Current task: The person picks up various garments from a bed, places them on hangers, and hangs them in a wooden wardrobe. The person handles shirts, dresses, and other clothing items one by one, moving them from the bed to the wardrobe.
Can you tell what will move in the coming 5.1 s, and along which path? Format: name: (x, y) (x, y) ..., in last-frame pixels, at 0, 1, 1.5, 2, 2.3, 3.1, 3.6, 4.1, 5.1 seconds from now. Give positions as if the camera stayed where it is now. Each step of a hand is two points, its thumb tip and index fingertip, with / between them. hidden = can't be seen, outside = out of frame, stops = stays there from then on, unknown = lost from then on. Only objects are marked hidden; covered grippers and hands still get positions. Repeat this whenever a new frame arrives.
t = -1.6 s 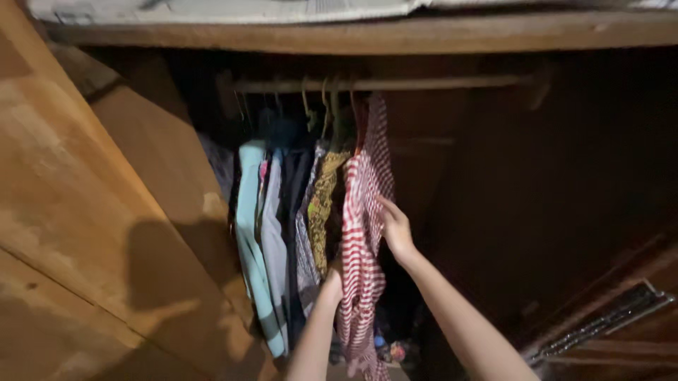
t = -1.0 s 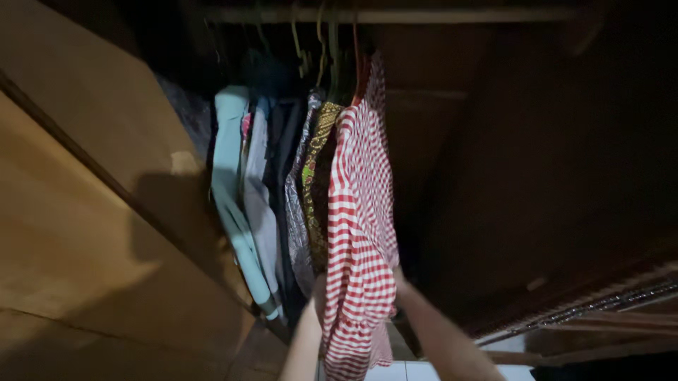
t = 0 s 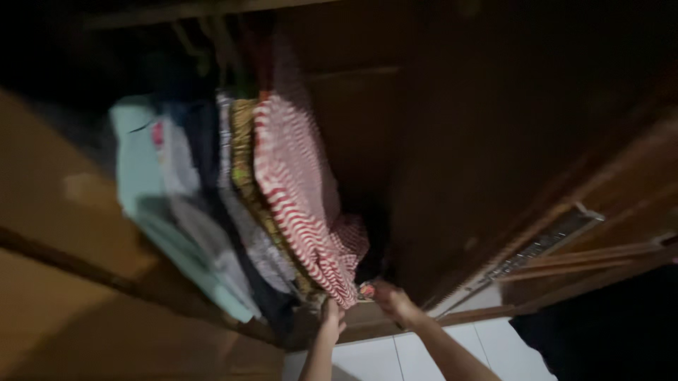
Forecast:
black dress on purple hanger: hidden (666, 282) (666, 282) (666, 282) (666, 282) (672, 321) outside outside outside
left hand: (334, 290)/(341, 293) outside outside outside outside outside outside outside outside
right hand: (374, 290)/(369, 286) outside outside outside outside outside outside outside outside

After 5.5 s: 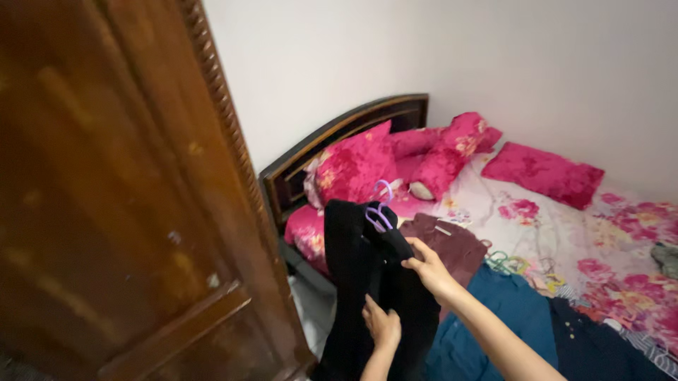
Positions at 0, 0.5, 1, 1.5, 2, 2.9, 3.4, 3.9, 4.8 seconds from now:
black dress on purple hanger: (376, 296) (324, 352) outside outside (3, 379) outside outside outside outside
left hand: (392, 309)/(365, 294) outside outside outside outside outside outside outside outside
right hand: (402, 263)/(396, 242) (315, 349)/(301, 319) outside outside outside outside outside outside outside

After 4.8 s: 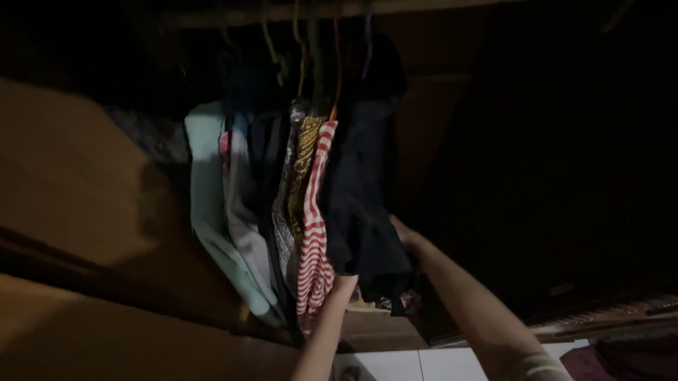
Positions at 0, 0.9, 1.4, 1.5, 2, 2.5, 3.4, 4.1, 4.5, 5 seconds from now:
black dress on purple hanger: (366, 201) (425, 217) stops
maroon dress on white hanger: (625, 362) (625, 362) (625, 362) (625, 362) (625, 362) (625, 362) (625, 362) outside outside outside
left hand: (348, 237)/(354, 235) outside outside outside outside outside outside outside outside outside
right hand: (368, 223)/(367, 214) outside/(534, 367) outside outside outside outside outside outside outside outside

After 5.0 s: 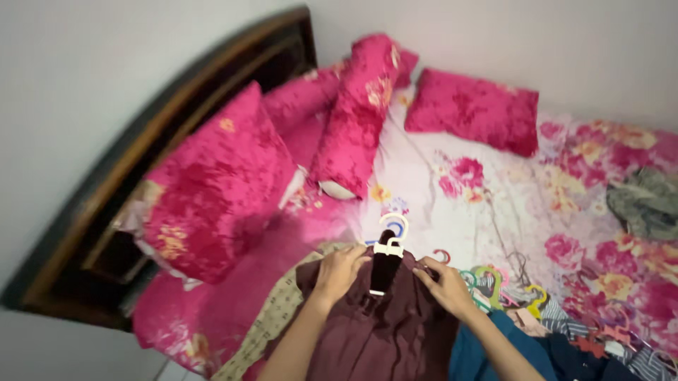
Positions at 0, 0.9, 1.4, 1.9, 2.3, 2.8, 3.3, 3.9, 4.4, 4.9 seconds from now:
maroon dress on white hanger: (381, 333) outside outside outside outside outside outside outside outside outside
left hand: (368, 258)/(363, 251) outside outside outside outside outside unknown
right hand: (415, 271)/(418, 266) outside outside unknown

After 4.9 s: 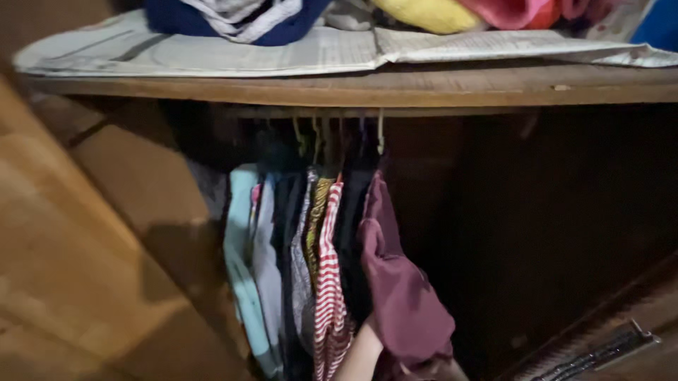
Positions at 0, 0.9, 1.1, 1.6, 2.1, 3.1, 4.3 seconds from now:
maroon dress on white hanger: (403, 291) (381, 269) (360, 255) (347, 265) (391, 301) hidden hidden
left hand: (402, 279)/(410, 282) (370, 251)/(379, 251) (340, 239)/(349, 239) (326, 274)/(336, 273) (410, 372)/(418, 376) outside outside
right hand: (427, 320)/(420, 320) (412, 197)/(414, 190) (352, 186)/(379, 172) (360, 208)/(366, 181) outside/(415, 368) outside outside

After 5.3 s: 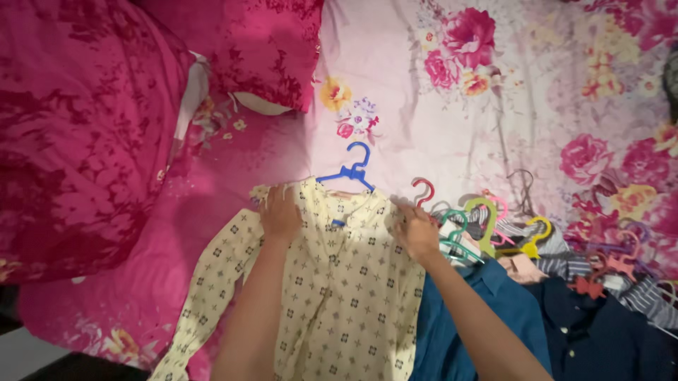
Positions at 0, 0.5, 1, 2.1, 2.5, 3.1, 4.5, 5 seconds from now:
cream patterned shirt on blue hanger: (344, 296) (348, 292) (341, 306) outside outside outside outside outside
left hand: (296, 207)/(290, 185) (308, 188)/(307, 180) (286, 232)/(284, 222) unknown
right hand: (398, 224)/(401, 205) (389, 210)/(396, 204) (398, 235)/(404, 224) unknown

